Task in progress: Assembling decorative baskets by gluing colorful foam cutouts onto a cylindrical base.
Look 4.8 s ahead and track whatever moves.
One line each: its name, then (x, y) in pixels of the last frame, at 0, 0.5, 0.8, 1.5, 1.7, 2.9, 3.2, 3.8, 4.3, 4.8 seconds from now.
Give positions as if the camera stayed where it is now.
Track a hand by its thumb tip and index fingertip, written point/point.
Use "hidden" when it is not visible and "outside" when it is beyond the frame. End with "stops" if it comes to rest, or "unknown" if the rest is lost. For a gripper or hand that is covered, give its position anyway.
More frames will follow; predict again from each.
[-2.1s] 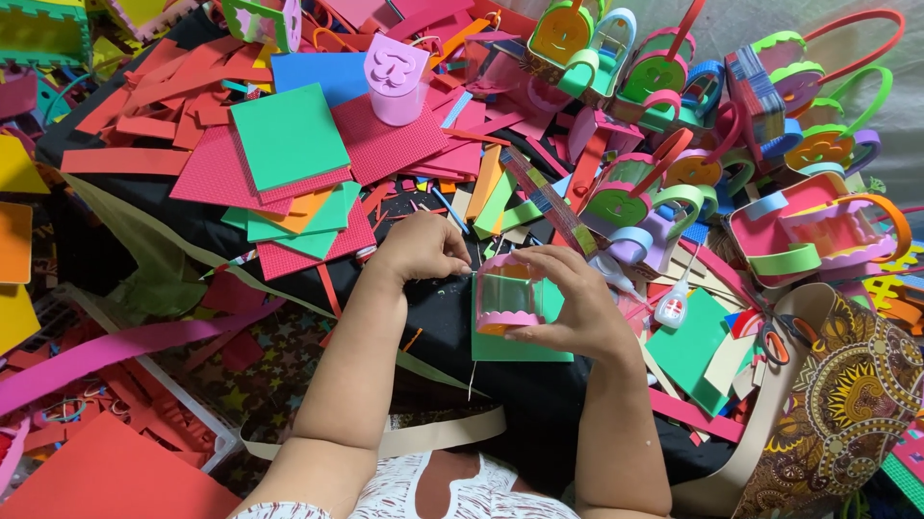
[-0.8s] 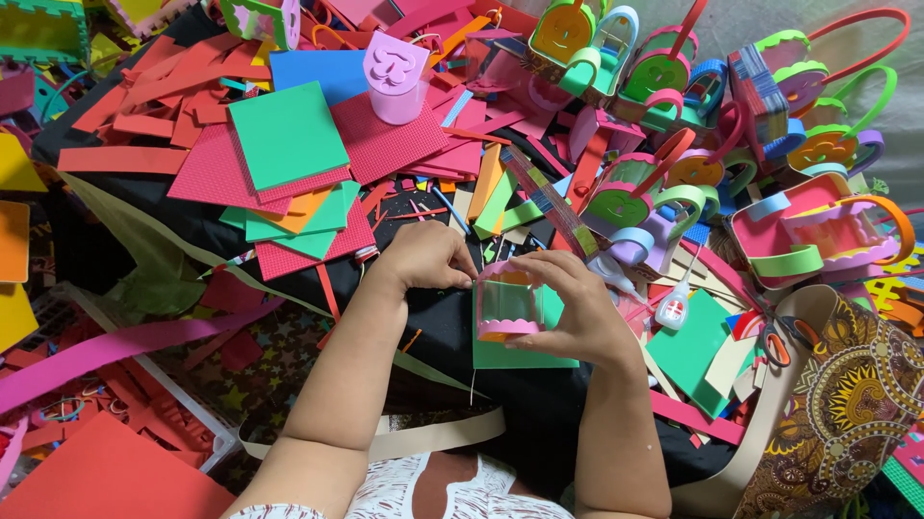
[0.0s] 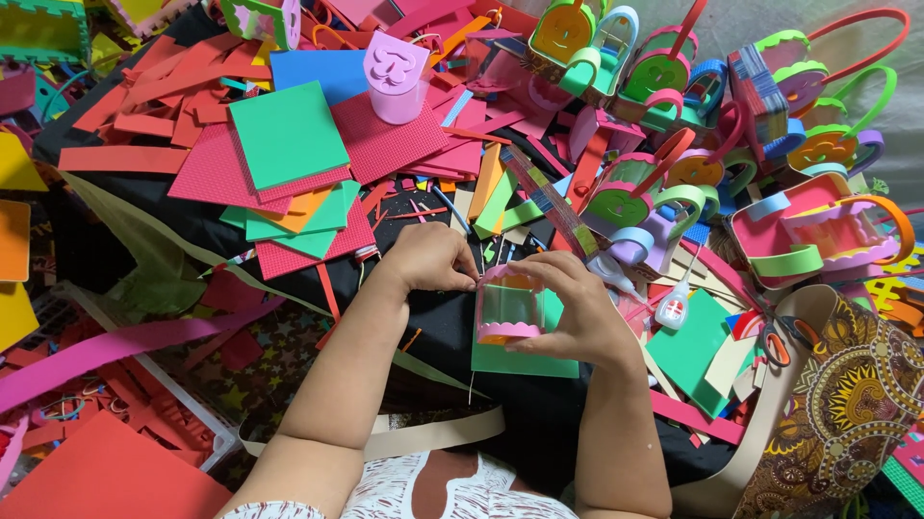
clear cylinder with pink and orange foam ends: (510, 306) (527, 293) (535, 282) (531, 284) (532, 285) (526, 286) (525, 283) (520, 275) (513, 276) (506, 268)
green foam square base: (527, 337) (538, 327) (540, 313) (537, 314) (538, 314) (532, 310) (530, 309) (519, 306) (510, 303) (504, 307)
left hand: (472, 285)/(477, 276) (469, 265)/(474, 275) (495, 258)/(504, 260) (496, 260)/(500, 261) (496, 262)/(498, 263) (492, 260)/(496, 255) (492, 258)/(495, 254) (483, 249)/(493, 256) (481, 244)/(496, 247) (470, 226)/(494, 243)
right hand: (503, 348)/(511, 267) (516, 334)/(533, 255) (525, 320)/(550, 245) (524, 324)/(549, 248) (523, 324)/(548, 248) (515, 322)/(537, 250) (518, 321)/(542, 245) (508, 315)/(531, 229) (500, 316)/(521, 232) (499, 305)/(523, 221)

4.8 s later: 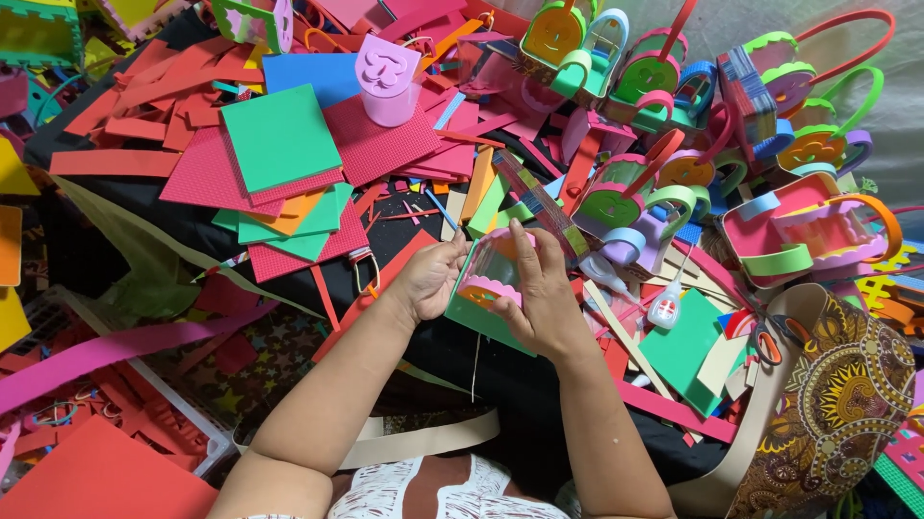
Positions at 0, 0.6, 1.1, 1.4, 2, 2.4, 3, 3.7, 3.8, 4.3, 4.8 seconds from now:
light green foam strip: (488, 206) (476, 190) (484, 203) stops
left hand: (463, 228)/(487, 245) (476, 248)/(484, 221) (482, 346)/(468, 227) (463, 337)/(462, 263) (465, 338)/(464, 277) (466, 338)/(466, 277) (465, 339)/(466, 277) (465, 340)/(465, 278) (465, 340)/(465, 278) (462, 341)/(465, 268) (510, 343)/(538, 212)
right hand: (490, 306)/(513, 222) (509, 339)/(542, 218) (487, 336)/(521, 227) (497, 325)/(522, 237) (499, 322)/(518, 238) (499, 320)/(513, 239) (502, 321)/(516, 239) (499, 319)/(513, 239) (499, 320)/(513, 239) (495, 319)/(510, 240) (501, 326)/(522, 233)

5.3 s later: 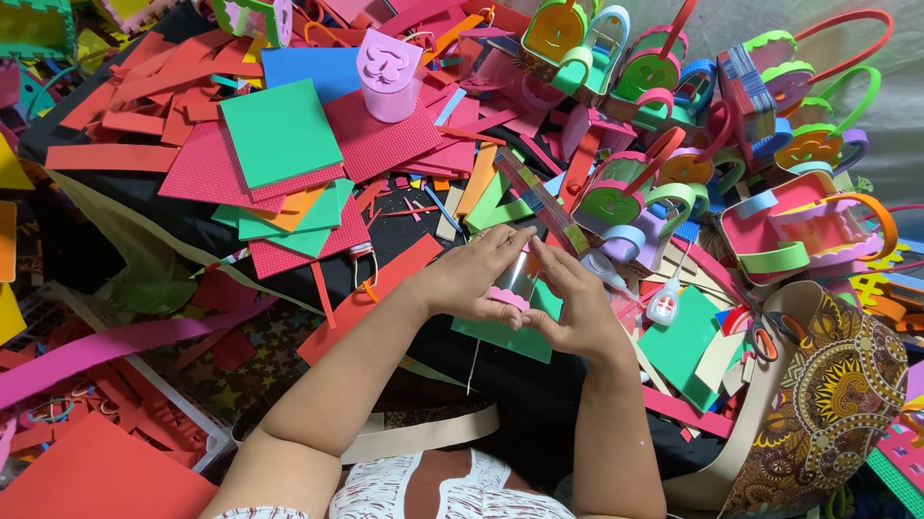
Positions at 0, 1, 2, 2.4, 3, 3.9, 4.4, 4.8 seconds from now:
clear cylinder with pink and orange foam ends: (514, 278) (517, 278) (505, 281) (505, 280) (506, 282) (587, 276) (604, 285) (613, 283)
green foam square base: (505, 320) (505, 320) (505, 320) (505, 320) (505, 320) (565, 318) (579, 328) (587, 330)
wide red foam strip: (370, 297) (370, 297) (370, 297) (370, 297) (370, 297) (370, 297) (350, 376) (376, 285)
thin white string: (475, 355) (475, 355) (475, 355) (475, 355) (475, 355) (475, 355) (458, 323) (442, 329)
left hand: (523, 333)/(535, 227) (525, 328)/(534, 230) (480, 321)/(496, 221) (480, 329)/(502, 237) (477, 327)/(499, 240) (483, 277)/(489, 250) (420, 251)/(420, 241) (492, 293)/(499, 260)
right hand: (508, 319)/(530, 237) (519, 325)/(552, 245) (526, 330)/(560, 241) (509, 330)/(542, 240) (507, 329)/(542, 240) (573, 325)/(651, 250) (587, 335)/(673, 260) (597, 335)/(690, 261)

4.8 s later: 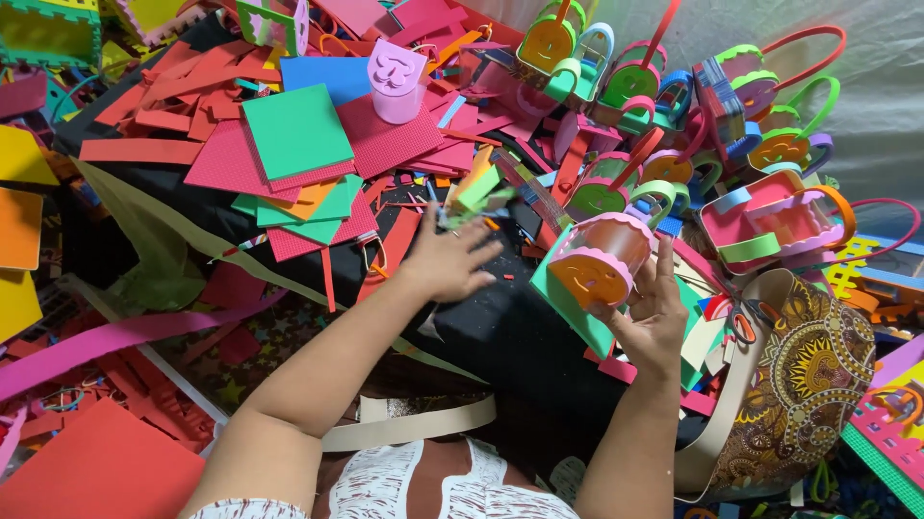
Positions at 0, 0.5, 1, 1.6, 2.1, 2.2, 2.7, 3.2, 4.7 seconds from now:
clear cylinder with pink and orange foam ends: (602, 259) (511, 304) (500, 296) (498, 276) (500, 286) (500, 286) (498, 270) stops
green foam square base: (579, 301) (519, 346) (506, 330) (497, 309) (508, 308) stops
thin white string: (447, 299) (430, 307) (451, 227) stops
left hand: (492, 277)/(498, 249) (477, 269)/(492, 261) (494, 252)/(485, 241) (485, 215)/(481, 222) (459, 335)/(488, 241) (470, 343)/(498, 233) (484, 322)/(496, 221) stops
right hand: (588, 309)/(671, 239) (521, 357)/(557, 259) (506, 346)/(545, 259) (496, 320)/(538, 245) (518, 379)/(543, 284) (516, 373)/(538, 282) (516, 352)/(540, 269) (516, 353)/(536, 279) (528, 308)/(553, 263)

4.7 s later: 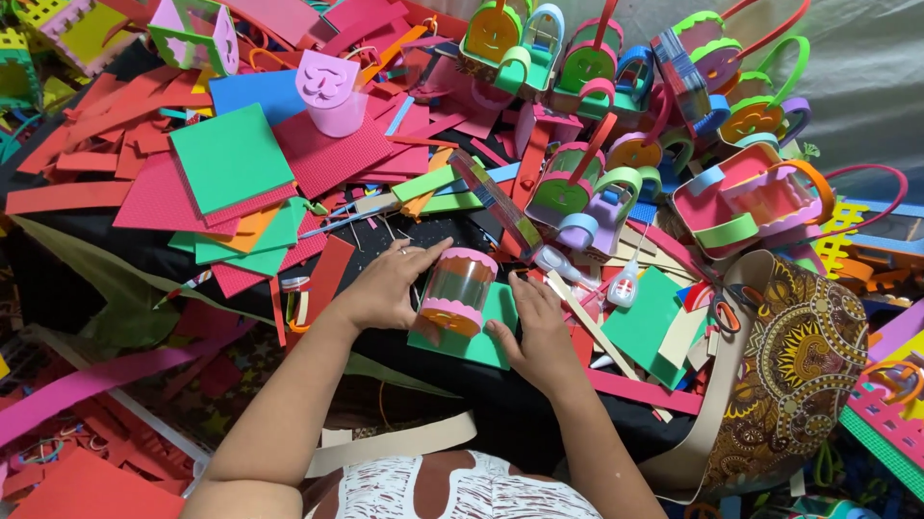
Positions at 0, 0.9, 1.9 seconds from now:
left hand: (437, 350)/(449, 240) (402, 358)/(395, 321) (351, 411)/(341, 350)
right hand: (489, 323)/(511, 274) (492, 323)/(512, 275) (471, 377)/(498, 282)

